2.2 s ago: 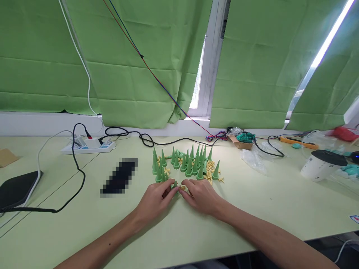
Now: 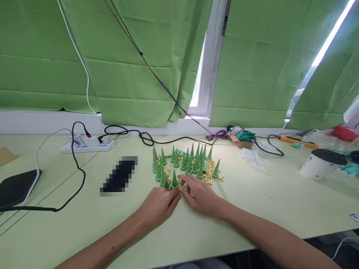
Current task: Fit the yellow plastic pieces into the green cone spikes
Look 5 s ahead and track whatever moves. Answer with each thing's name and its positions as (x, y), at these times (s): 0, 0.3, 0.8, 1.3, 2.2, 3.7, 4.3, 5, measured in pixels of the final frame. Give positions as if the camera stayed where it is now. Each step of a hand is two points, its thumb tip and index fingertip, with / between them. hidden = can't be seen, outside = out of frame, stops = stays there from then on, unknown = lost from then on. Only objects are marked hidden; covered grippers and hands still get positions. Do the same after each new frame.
green cone spike: (188, 167) (188, 167) (188, 167) (188, 168) (182, 185) (180, 190) stops
left hand: (179, 194)/(177, 199) (179, 194)/(178, 194) (182, 197)/(180, 203) (181, 197)/(176, 208) (179, 192)/(180, 191) (182, 197)/(174, 202) (183, 197)/(182, 193) (180, 191)/(180, 196)
right hand: (183, 190)/(177, 180) (182, 188)/(178, 179) (191, 178)/(186, 168) (188, 181)/(185, 164) (188, 181)/(180, 176) (191, 178)/(187, 176) (194, 181)/(197, 180) (197, 181)/(196, 181)

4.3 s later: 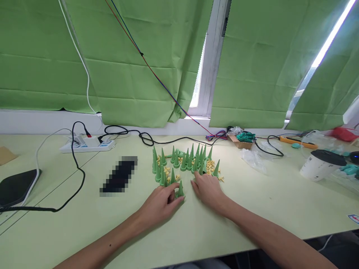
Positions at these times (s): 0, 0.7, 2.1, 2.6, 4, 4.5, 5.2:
left hand: (183, 197)/(182, 194) (180, 191)/(179, 196) (180, 190)/(181, 181) (185, 212)/(182, 215) (186, 206)/(187, 211) (188, 211)/(191, 213) (182, 201)/(185, 205)
right hand: (194, 181)/(197, 181) (197, 181)/(196, 181) (186, 188)/(191, 193) (198, 168)/(199, 173) (197, 181)/(199, 185) (193, 183)/(193, 188) (189, 185)/(186, 186)

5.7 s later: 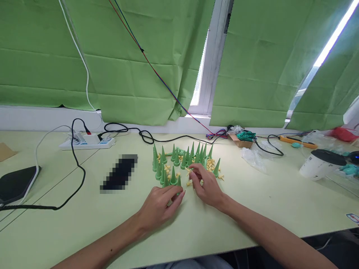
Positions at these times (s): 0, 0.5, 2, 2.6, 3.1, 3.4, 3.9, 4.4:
green cone spike: (179, 182) (179, 182) (179, 182) (179, 182) (180, 187) (180, 187) (179, 189) (178, 191)
yellow plastic valve piece: (190, 171) (184, 187) (185, 186) (189, 176) (186, 177) stops
left hand: (181, 194)/(182, 194) (177, 189)/(180, 185) (177, 189)/(178, 192) (178, 188)/(179, 178) (180, 192)/(181, 191) (180, 193)/(177, 199) (180, 196)/(178, 200) (178, 198)/(175, 202)
right hand: (192, 174)/(188, 170) (189, 186)/(182, 185) (186, 188)/(183, 191) (193, 176)/(191, 181) (192, 176)/(191, 183) (191, 177)/(190, 184) stops

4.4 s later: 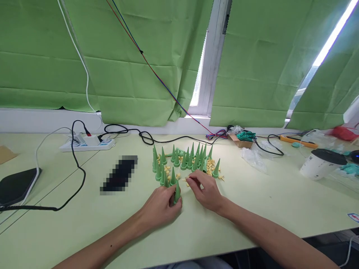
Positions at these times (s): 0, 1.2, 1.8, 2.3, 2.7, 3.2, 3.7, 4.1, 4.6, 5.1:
green cone spike: (178, 192) (174, 186) (175, 187) (175, 186) (175, 186) (175, 187) (176, 188) (178, 190) (181, 191) (184, 188)
left hand: (178, 199)/(175, 203) (177, 184)/(170, 196) (178, 183)/(167, 197) (178, 184)/(173, 196) (178, 186)/(178, 191) (179, 188)/(181, 187) (180, 191)/(182, 184) (183, 197)/(185, 181) (184, 203)/(189, 178) (189, 223)/(189, 176)
right hand: (189, 179)/(190, 184) (184, 187)/(185, 191) (184, 188)/(184, 193) (184, 188)/(184, 193) (184, 188)/(184, 192) (185, 187)/(184, 191) (184, 184)/(189, 192) (186, 181)/(193, 189) (189, 176)/(195, 187) (191, 173)/(196, 185)

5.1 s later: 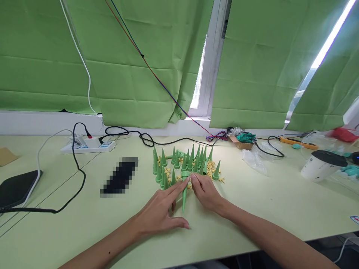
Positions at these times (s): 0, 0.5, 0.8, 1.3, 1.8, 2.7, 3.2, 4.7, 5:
green cone spike: (185, 190) (184, 190) (184, 197) (184, 196) (183, 191) (182, 193) (185, 190) (185, 194) (184, 196)
left hand: (189, 225)/(189, 178) (178, 190)/(179, 193) (179, 188)/(174, 202) (181, 192)/(176, 199) (181, 194)/(176, 198) (175, 195)/(182, 189) (176, 186)/(176, 200) (179, 197)/(188, 191) (177, 196)/(189, 189)
right hand: (191, 175)/(196, 187) (191, 177)/(196, 190) (190, 182)/(196, 194) (190, 183)/(196, 194) (189, 183)/(196, 194) (188, 184)/(195, 194) (192, 184)/(197, 195) (188, 185)/(196, 194) (188, 184)/(196, 194)

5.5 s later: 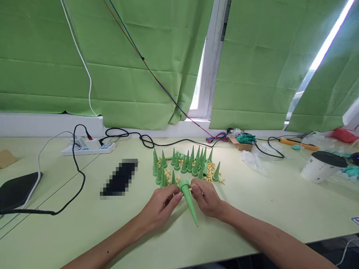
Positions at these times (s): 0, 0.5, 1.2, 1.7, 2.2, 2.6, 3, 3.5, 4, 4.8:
green cone spike: (188, 198) (186, 200) (182, 194) (182, 199) (182, 193) (181, 192) stops
yellow plastic valve piece: (191, 190) (189, 191) hidden hidden (188, 192) (190, 193) (188, 194) (188, 196) stops
left hand: (181, 193)/(178, 203) (184, 193)/(180, 204) (183, 199)/(180, 197) (176, 198)/(184, 196) (180, 195)/(182, 195) (178, 187)/(175, 204) (178, 186)/(176, 203) (181, 192)/(180, 201) (183, 195)/(183, 197) (183, 199)/(182, 196)
right hand: (193, 186)/(197, 196) (191, 188)/(196, 197) (188, 189)/(195, 197) (187, 190)/(196, 198) (189, 190)/(195, 198) (188, 195)/(193, 201) (184, 199)/(193, 202) (182, 202)/(186, 204) (181, 203)/(184, 203) (184, 195)/(190, 205)

